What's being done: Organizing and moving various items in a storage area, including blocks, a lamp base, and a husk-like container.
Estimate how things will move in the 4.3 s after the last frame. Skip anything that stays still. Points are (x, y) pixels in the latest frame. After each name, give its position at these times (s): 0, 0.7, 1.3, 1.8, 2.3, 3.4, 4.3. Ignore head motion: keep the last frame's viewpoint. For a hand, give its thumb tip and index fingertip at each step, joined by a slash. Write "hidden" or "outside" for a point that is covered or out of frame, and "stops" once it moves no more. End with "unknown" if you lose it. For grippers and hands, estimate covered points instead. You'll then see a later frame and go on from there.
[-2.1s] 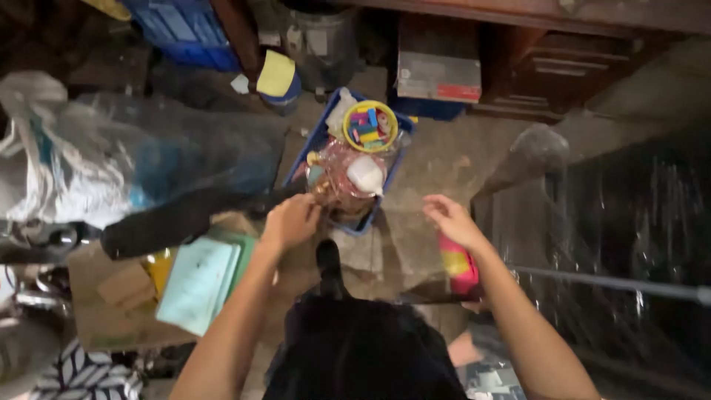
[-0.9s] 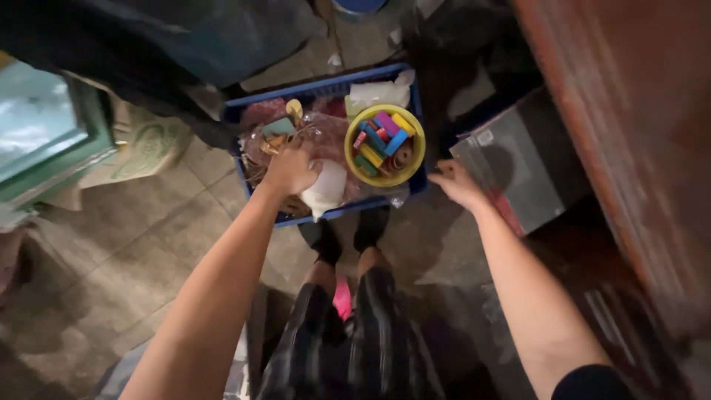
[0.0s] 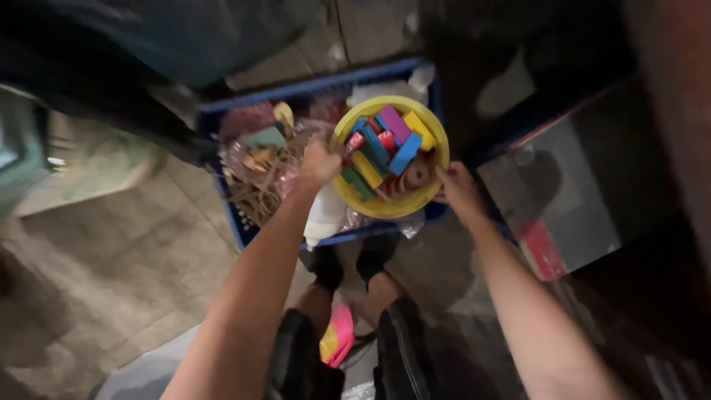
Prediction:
yellow bowl of colored blocks: (390, 156) (410, 190) (478, 190) (614, 293) outside outside outside
left hand: (340, 145)/(336, 131) (343, 140)/(337, 120) (425, 132)/(435, 129) (615, 224)/(619, 222) outside outside outside
right hand: (438, 168)/(438, 170) (487, 204)/(482, 205) (540, 251)/(545, 234) (600, 352)/(626, 341) outside outside outside

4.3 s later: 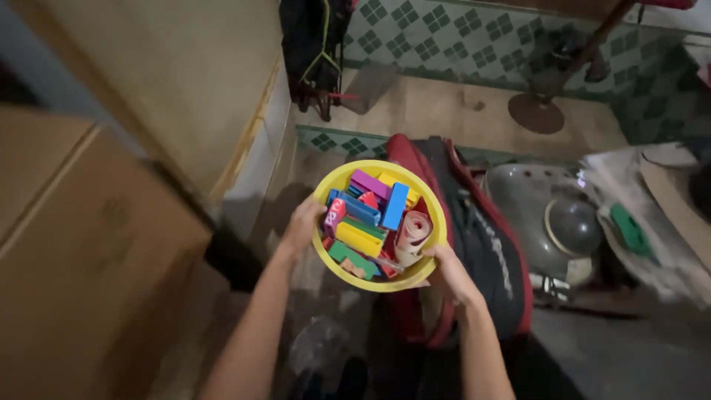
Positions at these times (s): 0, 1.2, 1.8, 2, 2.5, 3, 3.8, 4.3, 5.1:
yellow bowl of colored blocks: (379, 226) (476, 114) (482, 39) (468, 18) (409, 11) (362, 36) (345, 53) hidden hidden
left hand: (319, 208)/(325, 207) (436, 91)/(441, 80) (442, 29)/(440, 23) (430, 12)/(425, 7) (378, 19)/(375, 22) (346, 36)/(345, 48) (330, 68)/(317, 72) (331, 69)/(316, 72) (354, 231)/(346, 253)
right hand: (425, 249)/(412, 231) (516, 130)/(513, 120) (525, 40)/(519, 36) (506, 18)/(499, 12) (434, 2)/(427, 1) (381, 28)/(379, 32) (348, 67)/(336, 66) (318, 47)/(306, 55) (287, 207)/(279, 235)

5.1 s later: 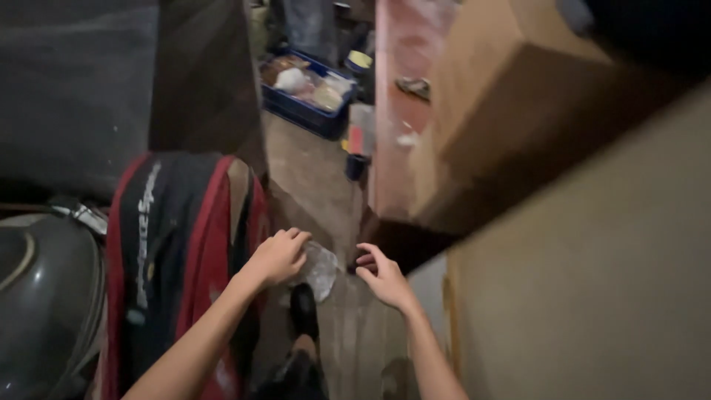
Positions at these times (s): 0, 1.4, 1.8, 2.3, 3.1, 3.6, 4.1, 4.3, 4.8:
large white light bulb: (291, 80) (291, 80) (291, 80) (291, 80) (318, 44) (331, 23) (330, 15) (327, 8) outside
left hand: (303, 254)/(309, 236) (332, 16)/(328, 22) (318, 27)/(314, 35) (308, 27)/(304, 34) (329, 10)/outside outside outside/(325, 2) outside/(320, 0) (323, 15)/(317, 15)
right hand: (359, 270)/(360, 247) (346, 20)/(345, 19) (360, 28)/(358, 30) (360, 49)/(358, 53) (362, 45)/(362, 49) (351, 17)/(351, 28) (326, 17)/(331, 25) (320, 18)/(325, 27) (337, 43)/(341, 49)

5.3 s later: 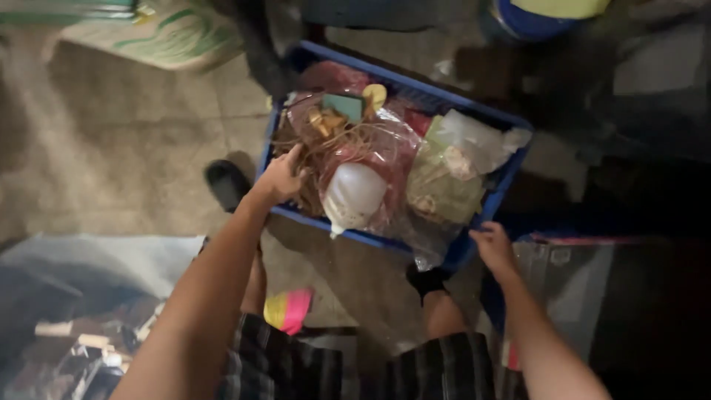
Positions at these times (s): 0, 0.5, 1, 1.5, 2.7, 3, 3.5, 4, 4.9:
blue plastic basket of odds and ends: (391, 159) (419, 160) (426, 168) (414, 172) (480, 196) (519, 210) outside outside outside
left hand: (306, 165)/(301, 143) (283, 140)/(270, 137) (285, 133)/(277, 133) (282, 130)/(273, 133) (276, 26)/(264, 19) outside outside outside unknown
right hand: (471, 231)/(484, 222) (531, 197)/(543, 197) (536, 202)/(536, 215) (527, 210)/(522, 224) (649, 267)/(629, 278) (665, 313)/(640, 317) outside/(701, 352) outside/(710, 304) outside

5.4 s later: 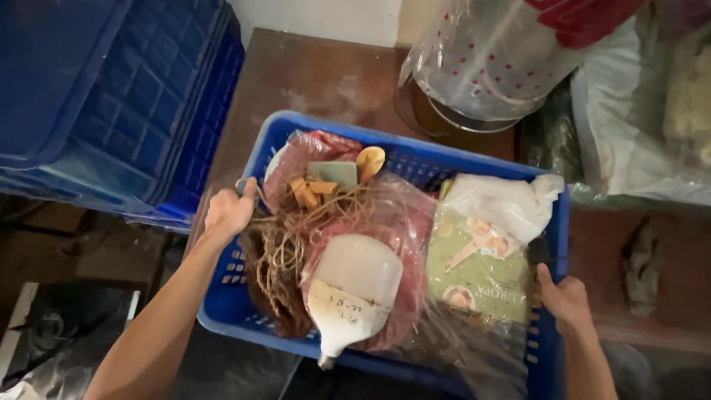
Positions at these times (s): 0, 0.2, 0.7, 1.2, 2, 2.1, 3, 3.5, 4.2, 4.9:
blue plastic basket of odds and ends: (391, 258) (390, 252) (380, 225) (395, 220) (400, 201) (398, 198) (415, 172) (417, 176) (387, 131) (385, 127)
left hand: (254, 181)/(237, 204) (254, 178)/(236, 199) (253, 181)/(226, 169) (284, 244)/(235, 237) (279, 212)/(237, 183) (277, 198)/(235, 167) (362, 245)/(327, 227) (355, 247)/(336, 233) (285, 148)/(270, 134) (287, 193)/(253, 158)
right hand: (539, 268)/(536, 284) (534, 263)/(533, 282) (522, 255)/(520, 271) (526, 250)/(525, 264) (531, 253)/(525, 270) (526, 257)/(520, 275) (520, 267)/(515, 299) (566, 220)/(569, 209) (505, 220)/(512, 210) (478, 226)/(496, 215)

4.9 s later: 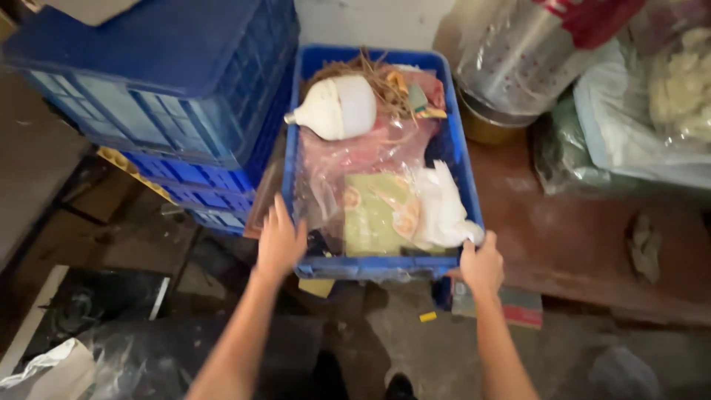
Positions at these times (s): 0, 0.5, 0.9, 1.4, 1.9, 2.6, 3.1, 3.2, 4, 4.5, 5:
blue plastic basket of odds and ends: (381, 164) (384, 146) (396, 121) (421, 91) (431, 44) (409, 53) (446, 59) stops
large white light bulb: (337, 108) (337, 108) (337, 108) (337, 108) (337, 108) (337, 108) (406, 6) (402, 16) (480, 51) (526, 56) (584, 104)
left hand: (303, 222)/(275, 194) (283, 218)/(282, 199) (294, 166)/(294, 149) (324, 122)/(320, 111) (339, 70)/(335, 70) (340, 83)/(332, 69) (401, 43)/outside (390, 62)/(391, 4) (475, 50)/(431, 65) (396, 103)/(386, 103) (414, 82)/(403, 62)
right hand: (468, 241)/(481, 230) (480, 230)/(491, 218) (476, 201)/(489, 187) (491, 167)/(507, 154) (495, 111)/(511, 104) (495, 114)/(492, 112) (463, 77)/(473, 58) (462, 78)/(472, 60) (475, 90)/(480, 75) (505, 102)/(506, 95) (545, 135)/(552, 132)

